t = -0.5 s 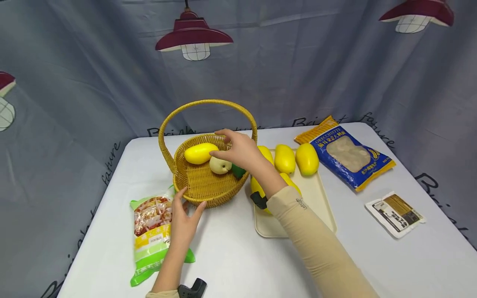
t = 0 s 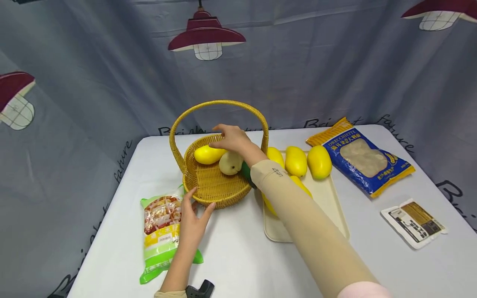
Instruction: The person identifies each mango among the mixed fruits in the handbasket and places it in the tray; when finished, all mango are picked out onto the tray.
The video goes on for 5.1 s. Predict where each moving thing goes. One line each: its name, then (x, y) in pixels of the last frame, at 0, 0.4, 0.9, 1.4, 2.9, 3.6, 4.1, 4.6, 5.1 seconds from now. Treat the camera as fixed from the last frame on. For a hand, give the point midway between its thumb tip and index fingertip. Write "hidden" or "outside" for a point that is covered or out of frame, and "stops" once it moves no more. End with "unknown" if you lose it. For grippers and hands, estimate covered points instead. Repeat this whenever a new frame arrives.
yellow mango: (210, 154) (210, 154) (210, 154) (206, 158) (204, 139) (232, 138) (288, 161) (337, 192) (327, 195)
right hand: (214, 137) (214, 140) (214, 147) (213, 154) (212, 139) (241, 138) (299, 164) (348, 193) (336, 197)

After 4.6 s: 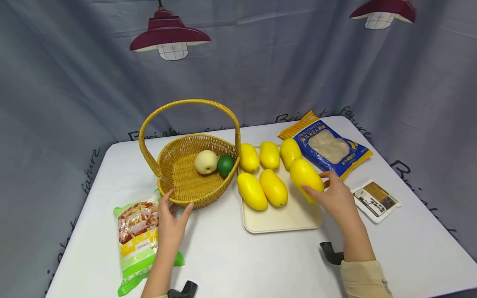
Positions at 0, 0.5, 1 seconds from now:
yellow mango: (306, 180) (299, 184) (296, 183)
right hand: (317, 180) (307, 185) (304, 184)

